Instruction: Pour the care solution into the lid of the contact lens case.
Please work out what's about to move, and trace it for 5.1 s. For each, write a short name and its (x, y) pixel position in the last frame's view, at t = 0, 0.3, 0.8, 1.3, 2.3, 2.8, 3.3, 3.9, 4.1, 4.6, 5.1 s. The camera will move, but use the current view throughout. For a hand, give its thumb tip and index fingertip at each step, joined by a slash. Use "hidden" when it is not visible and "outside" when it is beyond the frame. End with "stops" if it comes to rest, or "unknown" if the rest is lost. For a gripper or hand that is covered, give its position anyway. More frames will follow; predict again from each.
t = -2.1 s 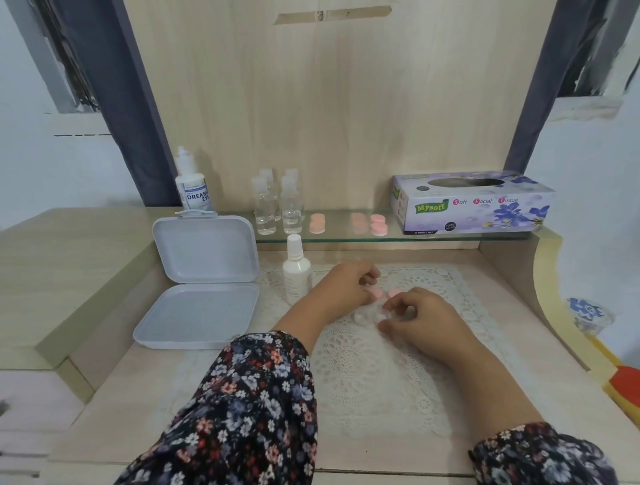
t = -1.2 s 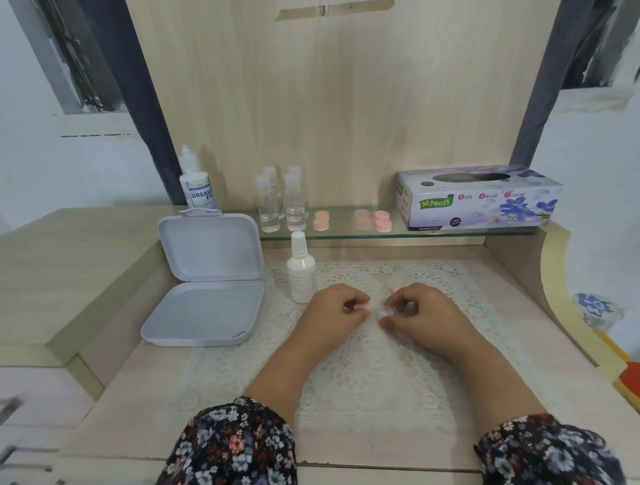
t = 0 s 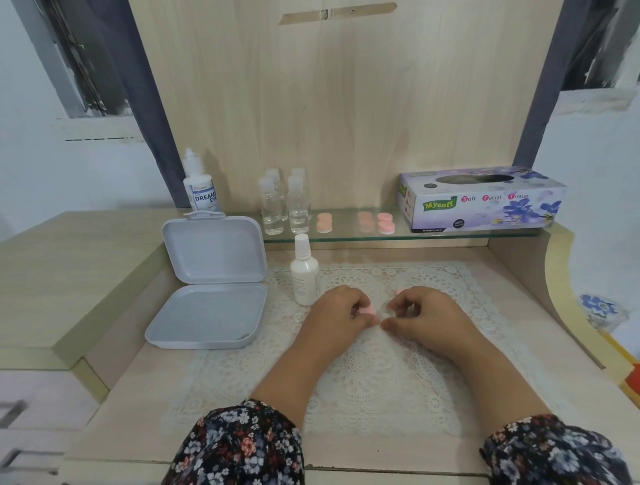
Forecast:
pink lens case cap: (399, 292) (399, 292) (399, 292) (399, 292) (399, 292) (399, 292) (403, 293) (384, 307) stops
left hand: (378, 314)/(370, 303) (368, 312)/(375, 296) (367, 314)/(375, 289) (368, 314)/(372, 288) (372, 315)/(367, 286) (371, 311)/(368, 297) stops
right hand: (380, 324)/(387, 312) (381, 325)/(388, 311) (381, 324)/(387, 310) (381, 324)/(387, 311) (379, 324)/(387, 311) (406, 291)/(411, 285) (398, 293)/(404, 290) (382, 308)/(377, 296) (380, 309)/(374, 297) (374, 310)/(378, 300) (379, 306)/(375, 276)

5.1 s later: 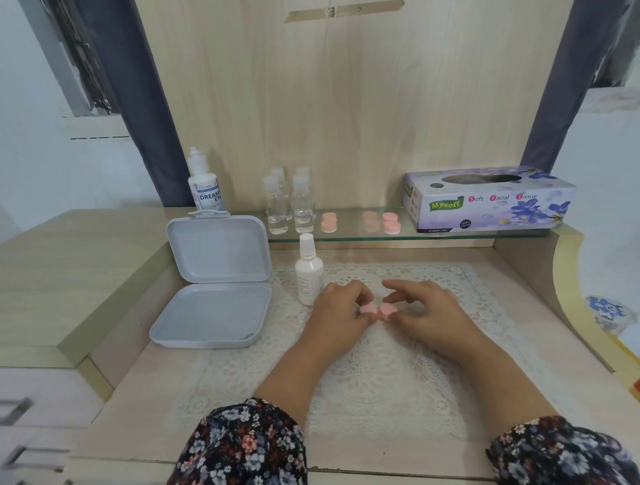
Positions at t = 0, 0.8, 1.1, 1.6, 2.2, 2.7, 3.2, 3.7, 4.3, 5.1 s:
clear lens case base: (379, 314) (378, 315) (379, 313) (379, 314) (380, 314) (380, 314) (380, 313) (378, 311) (373, 270) (347, 222)
pink lens case cap: (368, 309) (367, 309) (368, 309) (369, 309) (369, 308) (369, 308) (369, 309) (366, 305) (367, 260) (347, 214)
pink lens case cap: (388, 309) (387, 311) (388, 309) (389, 310) (388, 311) (388, 311) (388, 311) (388, 312) (381, 271) (347, 221)
left hand: (376, 311)/(374, 300) (376, 311)/(373, 299) (377, 311)/(374, 299) (376, 311)/(374, 299) (376, 311)/(373, 299) (376, 311)/(375, 300) (375, 311)/(375, 301) (368, 305)/(366, 293) (330, 311)/(321, 321) (328, 312)/(318, 322)
right hand: (384, 307)/(381, 277) (380, 307)/(389, 260) (378, 313)/(390, 262) (378, 312)/(389, 262) (382, 310)/(390, 262) (382, 306)/(388, 261) (381, 308)/(379, 277) (380, 312)/(382, 307) (374, 275)/(382, 269) (343, 216)/(361, 216)

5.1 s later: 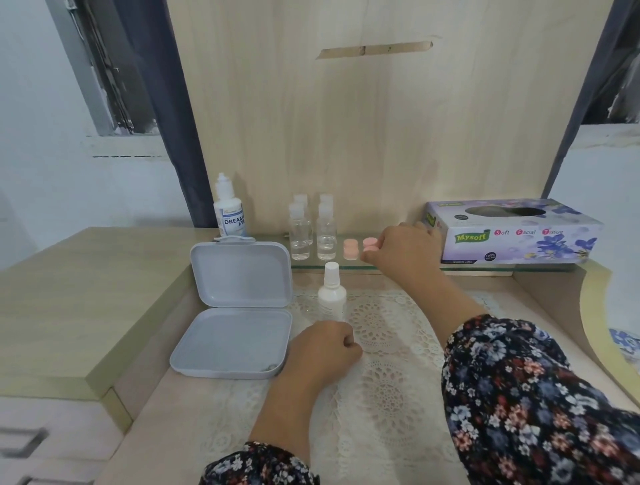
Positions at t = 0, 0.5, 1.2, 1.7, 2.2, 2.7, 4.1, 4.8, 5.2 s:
translucent lens case base: (392, 251) (391, 249) (400, 251) (403, 330) (401, 347) stops
pale peach lens case cap: (391, 244) (390, 243) (393, 244) (394, 324) (393, 340) (391, 343) (393, 345) (394, 339) (379, 334)
pale peach lens case cap: (393, 252) (392, 250) (404, 252) (412, 331) (411, 346) stops
left hand: (350, 343)/(341, 353) (349, 342)/(342, 352) (350, 343)/(343, 353) (360, 339)/(348, 351) (397, 342)/(396, 323) (398, 339)/(394, 329) (400, 342)/(401, 318) (400, 338)/(394, 325) (371, 327)/(378, 331)
right hand: (366, 244)/(383, 244) (384, 246)/(404, 232) (399, 248)/(410, 248) (409, 334)/(403, 323) (404, 350)/(401, 325) stops

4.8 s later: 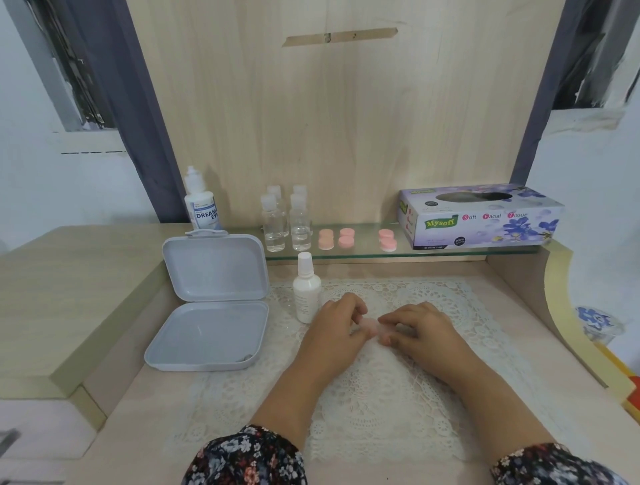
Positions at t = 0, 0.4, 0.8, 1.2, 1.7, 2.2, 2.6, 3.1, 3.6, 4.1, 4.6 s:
pale peach lens case cap: (367, 325) (355, 321) (362, 306) stops
pale peach lens case cap: (385, 332) (385, 333) (385, 332) (386, 332) (386, 330) (386, 329) (385, 329) (385, 328) (388, 328) (393, 315) (396, 312)
left hand: (374, 323)/(367, 311) (347, 315)/(353, 318) (348, 312)/(358, 291) (375, 330)/(369, 317) stops
right hand: (378, 331)/(374, 313) (378, 331)/(374, 312) (378, 331)/(374, 314) (381, 330)/(373, 312) (380, 328)/(381, 296) (376, 329)/(382, 294) (379, 336)/(374, 299) (383, 334)/(375, 295) (379, 333)/(380, 289) (392, 317)/(390, 286) (399, 307)/(392, 300)

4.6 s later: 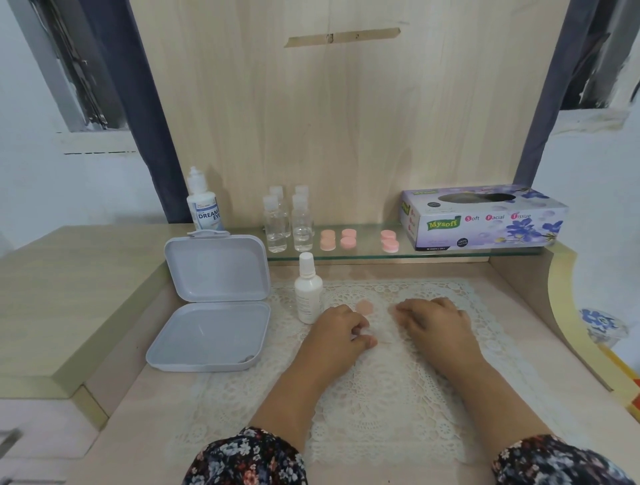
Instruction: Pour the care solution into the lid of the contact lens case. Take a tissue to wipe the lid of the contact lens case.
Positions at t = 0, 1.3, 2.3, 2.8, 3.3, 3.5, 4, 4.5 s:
translucent lens case base: (378, 333) (373, 332) (246, 303) (248, 308) (264, 303) (302, 304) (370, 326) (371, 329)
left hand: (376, 330)/(370, 316) (371, 332)/(366, 316) (239, 304)/(241, 292) (221, 339)/(237, 318) (265, 303)/(256, 294) (306, 309)/(301, 298) (365, 324)/(357, 309) (370, 334)/(360, 321)
right hand: (401, 308)/(394, 301) (402, 303)/(376, 295) (314, 320)/(305, 317) (312, 321)/(302, 317) (342, 316)/(333, 313) (369, 315)/(365, 318) (395, 315)/(392, 319) (404, 307)/(401, 322)

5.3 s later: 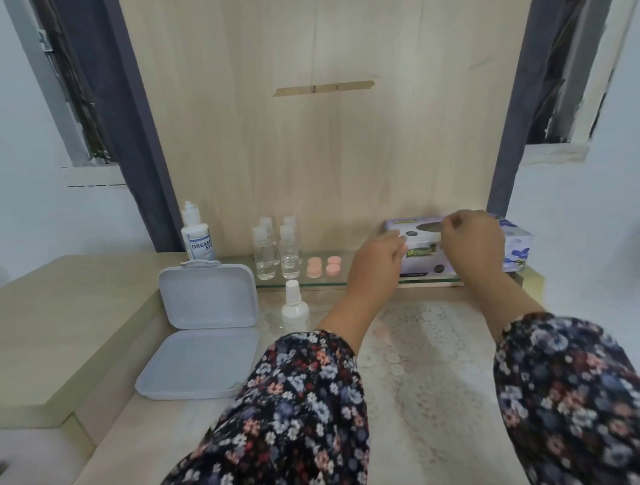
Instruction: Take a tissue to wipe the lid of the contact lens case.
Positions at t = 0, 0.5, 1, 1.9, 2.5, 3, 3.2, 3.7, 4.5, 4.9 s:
translucent lens case base: (404, 243) (422, 240) (422, 240) hidden hidden (367, 354) (367, 355) (363, 356) (366, 354) (357, 356)
white tissue: hidden hidden hidden (391, 292) (347, 353) (349, 353) (355, 355) (334, 336) (351, 352) (336, 325)
left hand: (401, 244)/(404, 246) (407, 244)/(408, 249) (405, 242)/(410, 237) (384, 287)/(377, 269) (350, 341)/(341, 318) (343, 355)/(352, 347) (357, 354)/(359, 327) (327, 326)/(331, 314) (356, 354)/(351, 352) (335, 327)/(337, 328)
right hand: (455, 220)/(446, 232) (438, 227)/(451, 236) (434, 224)/(453, 234) (413, 265)/(408, 267) (360, 346)/(357, 336) (357, 354)/(358, 340) stops

